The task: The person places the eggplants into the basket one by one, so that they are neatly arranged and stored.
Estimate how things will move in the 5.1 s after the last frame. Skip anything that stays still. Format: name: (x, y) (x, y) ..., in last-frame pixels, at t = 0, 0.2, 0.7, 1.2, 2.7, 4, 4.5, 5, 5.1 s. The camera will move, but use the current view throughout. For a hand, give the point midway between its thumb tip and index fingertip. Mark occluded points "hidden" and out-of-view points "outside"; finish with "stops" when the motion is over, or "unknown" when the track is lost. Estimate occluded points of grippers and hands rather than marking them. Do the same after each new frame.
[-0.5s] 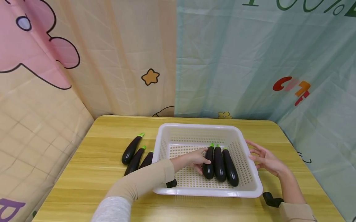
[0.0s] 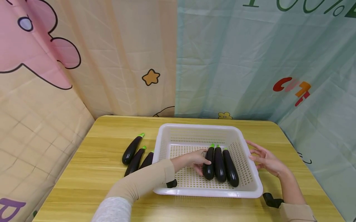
left hand: (209, 158) (208, 157) (204, 144) (191, 128) (130, 124) (129, 142) stops

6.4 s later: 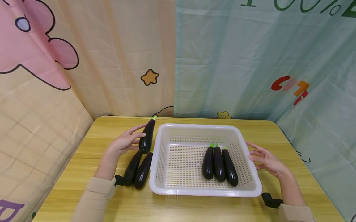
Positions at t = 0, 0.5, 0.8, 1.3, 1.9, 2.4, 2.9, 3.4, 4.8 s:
dark purple eggplant: (147, 136) (165, 142) (172, 145) (184, 150) (194, 156) (195, 164) (196, 168) stops
left hand: (144, 130) (163, 136) (170, 138) (182, 143) (193, 149) (195, 158) (195, 162) (195, 164) (185, 149)

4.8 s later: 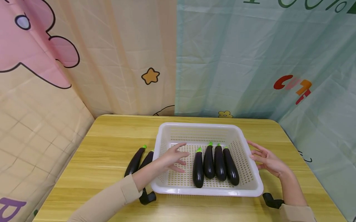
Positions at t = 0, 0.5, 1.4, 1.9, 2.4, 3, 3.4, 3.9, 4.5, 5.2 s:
dark purple eggplant: (133, 165) (133, 165) (133, 165) (133, 165) (133, 165) (133, 165) (133, 161) (138, 148) (160, 142) (179, 146)
left hand: (186, 149) (166, 138) (133, 151) (131, 158) (132, 160) (133, 160) (131, 155) (135, 143) (156, 136) (177, 141)

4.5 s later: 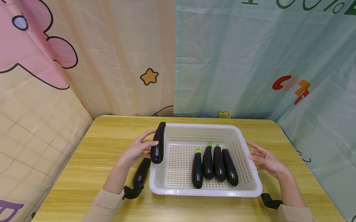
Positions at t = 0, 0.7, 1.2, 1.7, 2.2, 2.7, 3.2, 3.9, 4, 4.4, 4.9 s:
dark purple eggplant: (159, 142) (178, 147) (185, 154) (187, 160) (187, 162) (186, 163) stops
left hand: (155, 137) (176, 142) (184, 147) (188, 152) (187, 156) (187, 157) (186, 158) (184, 148) (183, 145) (165, 135) (142, 137)

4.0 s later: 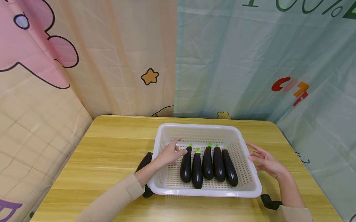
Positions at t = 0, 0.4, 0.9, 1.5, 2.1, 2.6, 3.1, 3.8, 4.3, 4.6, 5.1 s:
dark purple eggplant: (144, 163) (144, 163) (144, 163) (144, 163) (144, 163) (142, 168) (142, 166) (142, 147) (158, 145) (167, 148) (175, 152)
left hand: (183, 145) (165, 135) (142, 137) (141, 156) (142, 162) (143, 163) (141, 160) (138, 142) (152, 140) (161, 142) (172, 145)

